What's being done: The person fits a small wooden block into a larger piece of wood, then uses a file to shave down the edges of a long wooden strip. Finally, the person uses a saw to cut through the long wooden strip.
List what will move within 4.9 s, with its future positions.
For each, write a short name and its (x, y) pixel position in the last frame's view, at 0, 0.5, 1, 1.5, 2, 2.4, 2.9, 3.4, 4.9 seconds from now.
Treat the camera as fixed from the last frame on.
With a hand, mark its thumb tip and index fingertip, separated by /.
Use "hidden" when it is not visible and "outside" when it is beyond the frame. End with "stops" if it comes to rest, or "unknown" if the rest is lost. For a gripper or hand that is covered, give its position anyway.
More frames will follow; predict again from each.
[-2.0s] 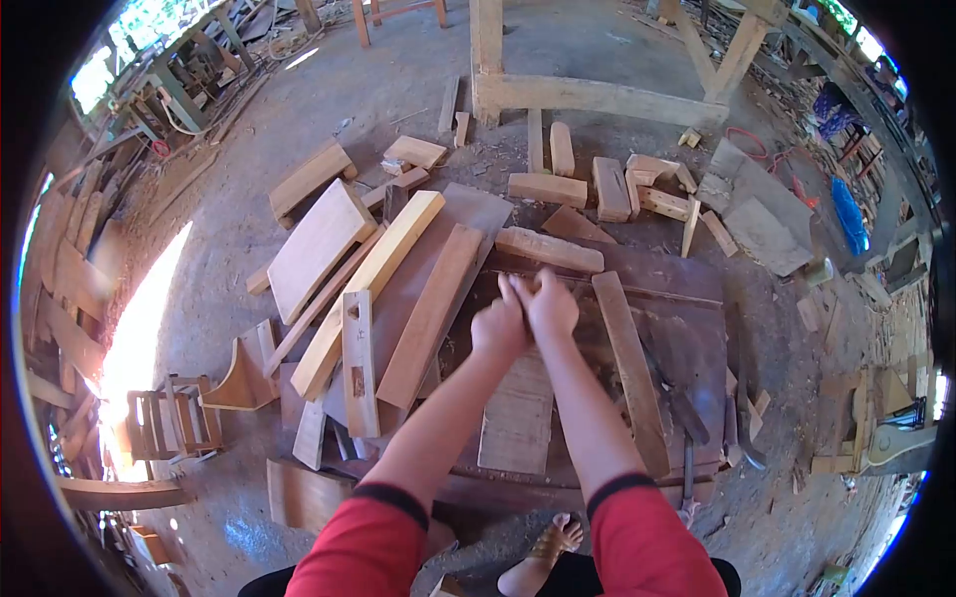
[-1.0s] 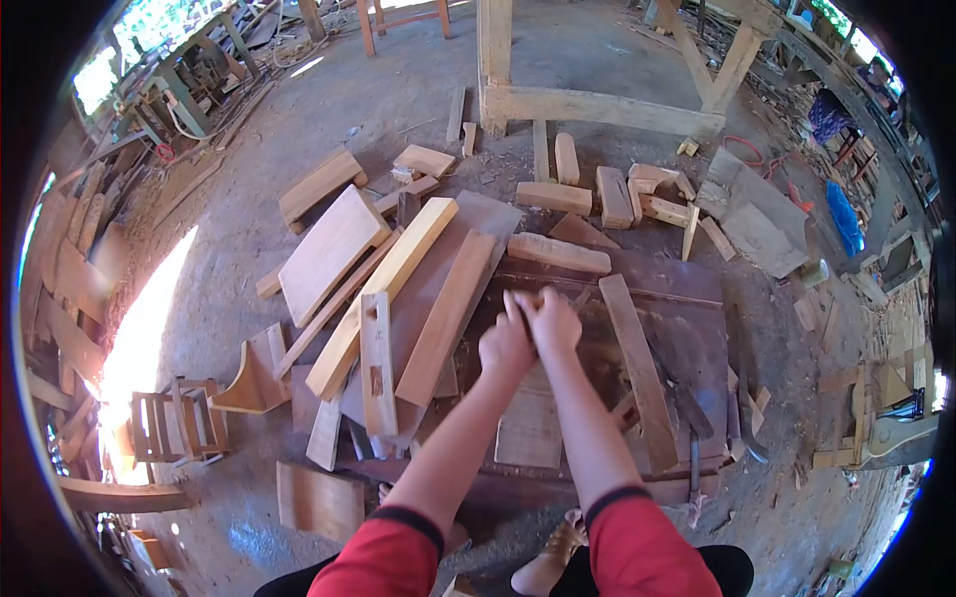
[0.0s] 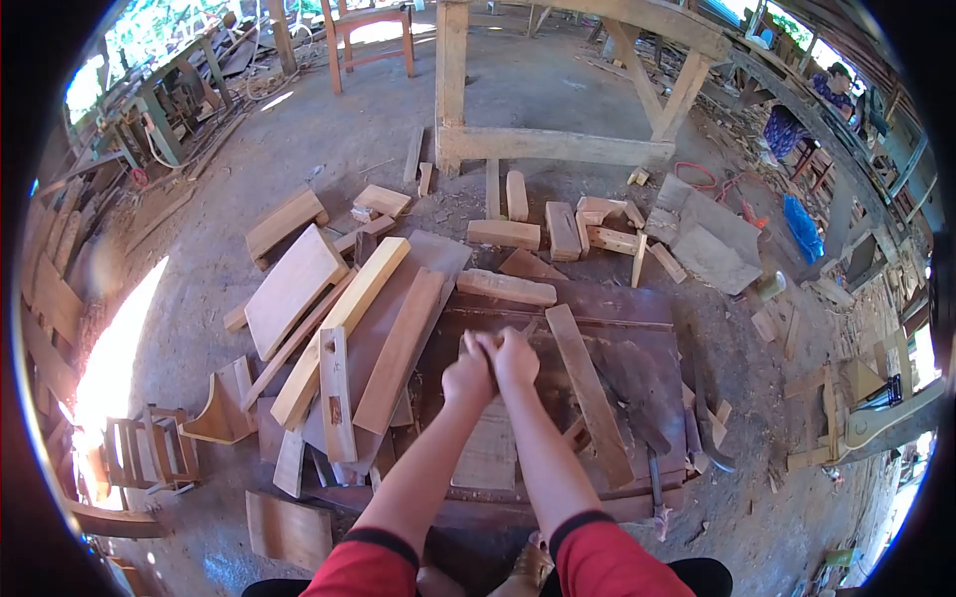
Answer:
small wooden frame block: (488, 358) (494, 480) (500, 328) (513, 492) (498, 317) (490, 439) (488, 344) (469, 481) (488, 312)
left hand: (490, 369)/(461, 331) (499, 503)/(461, 455) (496, 346)/(476, 311) (535, 515)/(477, 466) (499, 325)/(472, 294) (508, 469)/(463, 407) (497, 368)/(463, 318) (476, 504)/(451, 451) (488, 329)/(471, 285)
right hand: (481, 337)/(502, 341) (484, 459)/(507, 455) (487, 317)/(508, 323) (503, 469)/(525, 467) (485, 300)/(508, 303) (483, 411)/(508, 414) (478, 323)/(500, 328) (463, 453)/(486, 453) (485, 286)/(500, 297)

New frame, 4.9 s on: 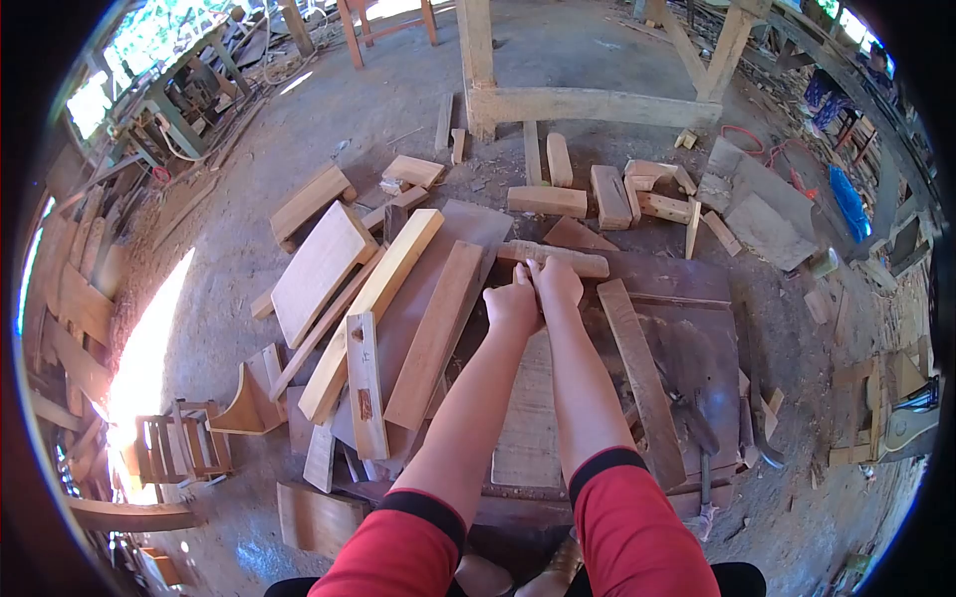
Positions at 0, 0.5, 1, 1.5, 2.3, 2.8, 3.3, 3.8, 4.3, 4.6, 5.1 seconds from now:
small wooden frame block: (533, 290) (534, 509) (541, 505) (539, 461) (552, 480) (531, 291) (510, 439) (521, 282) (491, 440) (501, 319) (506, 453)
left hand: (534, 309)/(514, 260) (541, 530)/(496, 478) (530, 549)/(514, 473) (553, 493)/(513, 430) (565, 508)/(527, 455) (535, 310)/(508, 265) (525, 483)/(483, 406) (513, 293)/(498, 258) (510, 479)/(463, 418) (502, 338)/(477, 311) (520, 495)/(477, 442)
right hand: (529, 260)/(546, 272) (541, 478)/(561, 479) (549, 473)/(564, 469) (534, 433)/(555, 435) (546, 454)/(568, 457) (524, 261)/(543, 272) (504, 409)/(528, 419) (510, 254)/(533, 265) (500, 414)/(518, 422) (502, 288)/(522, 298) (513, 428)/(529, 438)

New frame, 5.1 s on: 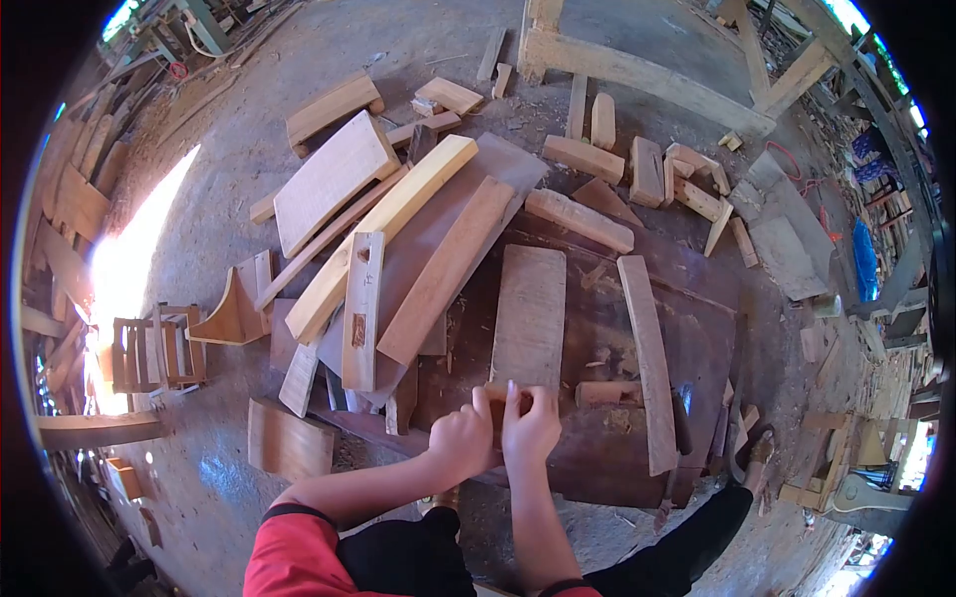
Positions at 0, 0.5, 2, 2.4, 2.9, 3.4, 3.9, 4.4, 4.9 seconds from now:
small wooden frame block: (499, 409) (545, 212) (543, 286) (543, 289) (517, 391) (515, 410) (512, 420) (522, 446) (508, 469)
left hand: (503, 453)/(471, 391) (547, 238)/(516, 206) (526, 304)/(520, 286) (546, 317)/(511, 294) (509, 405)/(488, 370) (494, 430)/(496, 389) (492, 454)/(487, 403) (381, 511)/(372, 429) (504, 505)/(473, 455)
right hand: (512, 385)/(524, 398) (555, 186)/(565, 205) (547, 260)/(564, 262) (549, 262)/(565, 268) (523, 371)/(551, 367) (528, 401)/(548, 406) (526, 400)/(548, 400) (529, 436)/(554, 432) (520, 454)/(546, 448)

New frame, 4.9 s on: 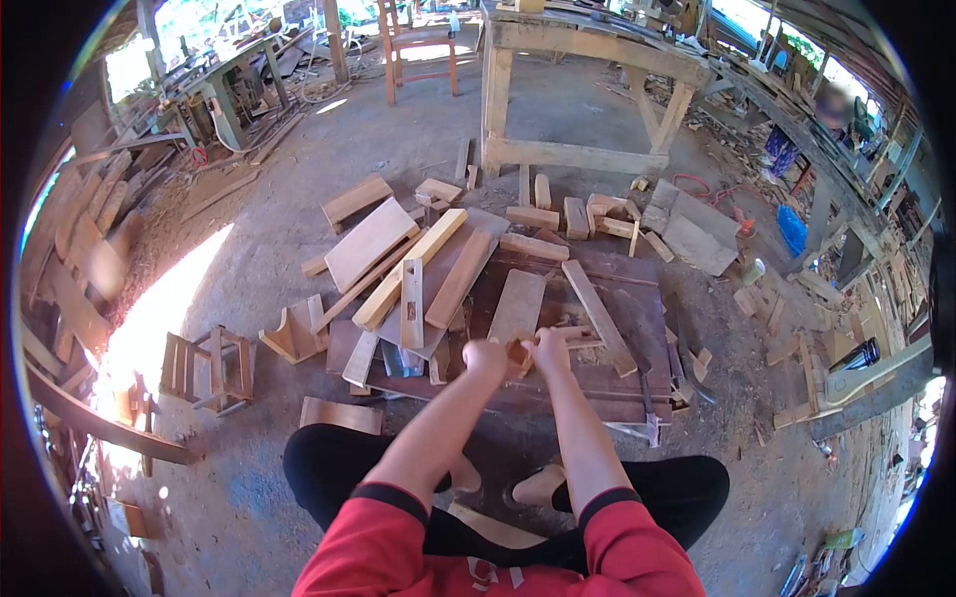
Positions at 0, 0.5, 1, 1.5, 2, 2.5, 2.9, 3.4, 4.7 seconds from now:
small wooden frame block: (517, 357) (512, 362) (518, 329) (524, 285) (512, 295) (505, 338) (518, 282) (521, 331) (499, 358)
left hand: (520, 378)/(494, 351) (522, 384)/(496, 367) (532, 345)/(503, 336) (533, 299)/(510, 276) (511, 306)/(496, 291) (516, 351)/(487, 334) (524, 292)/(505, 276) (534, 341)/(510, 334) (512, 382)/(484, 359)
right hand: (522, 346)/(537, 342) (517, 346)/(527, 351) (518, 307)/(529, 317) (523, 265)/(535, 270) (510, 280)/(520, 283) (499, 322)/(512, 326) (515, 265)/(526, 271) (515, 315)/(526, 319) (505, 335)/(512, 344)

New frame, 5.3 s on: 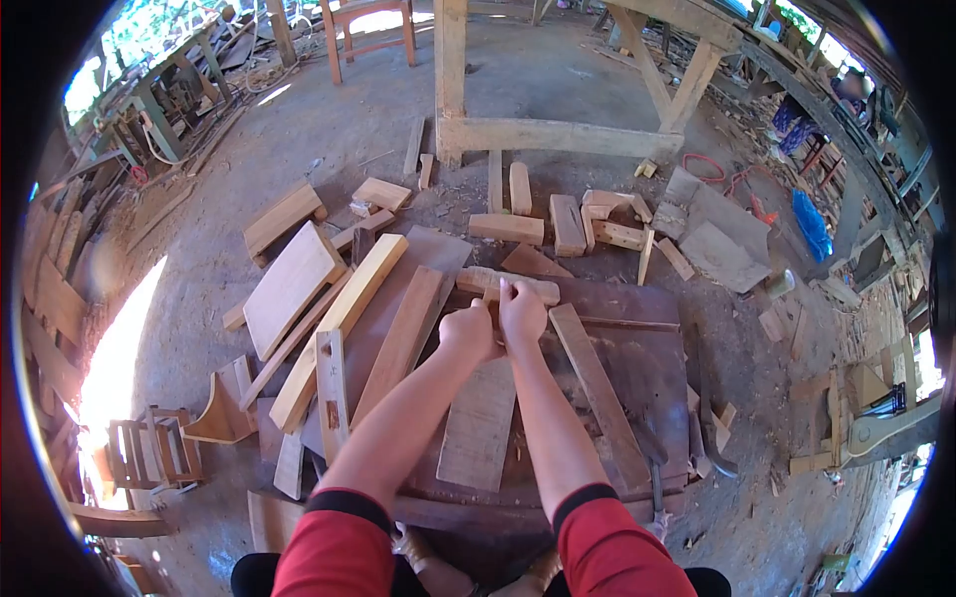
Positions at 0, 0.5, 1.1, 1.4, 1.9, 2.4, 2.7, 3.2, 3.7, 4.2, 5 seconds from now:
small wooden frame block: (494, 316) (437, 486) (476, 348) (441, 491) (508, 303) (461, 494) (481, 359) (469, 477) (500, 318) (482, 468) (500, 361)
left hand: (503, 354)/(469, 321) (451, 527)/(415, 489) (482, 382)/(454, 347) (452, 525)/(422, 490) (512, 333)/(486, 311) (476, 521)/(441, 491) (488, 387)/(465, 357) (481, 500)/(444, 466) (516, 342)/(482, 317) (495, 496)/(457, 468) (517, 396)/(475, 363)
right hand: (501, 286)/(508, 300) (447, 460)/(454, 464) (485, 316)/(492, 324) (455, 464)/(461, 466) (511, 277)/(520, 287) (464, 462)/(478, 465) (484, 330)/(499, 337) (466, 449)/(485, 446) (497, 293)/(510, 302) (490, 443)/(499, 444) (503, 335)/(515, 336)

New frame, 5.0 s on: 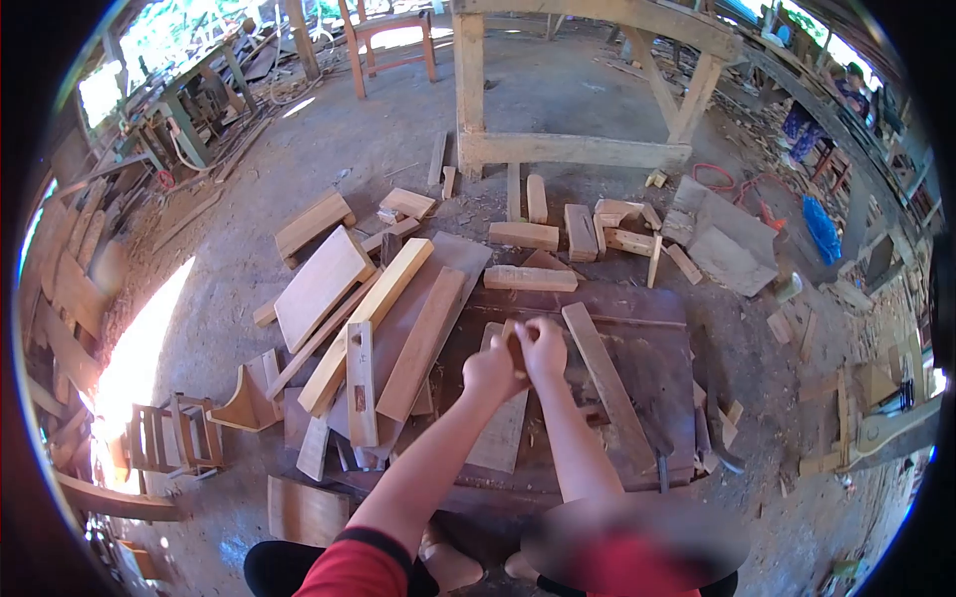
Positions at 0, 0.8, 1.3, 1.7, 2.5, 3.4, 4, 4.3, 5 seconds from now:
small wooden frame block: (515, 349) (512, 314) (470, 477) (492, 336) (478, 434) (485, 444) (500, 427) (502, 447) (508, 431)
left hand: (530, 381)/(493, 350) (519, 336)/(494, 313) (489, 511)/(450, 486) (505, 367)/(476, 341) (492, 461)/(457, 431) (502, 477)/(466, 445) (513, 456)/(480, 423) (514, 472)/(483, 449) (522, 463)/(487, 433)
right hand: (519, 326)/(530, 328) (512, 292)/(525, 298) (474, 454)/(487, 459) (494, 309)/(508, 319) (479, 404)/(490, 405) (487, 414)/(499, 420) (494, 403)/(511, 402) (504, 416)/(516, 420) (518, 397)/(526, 405)

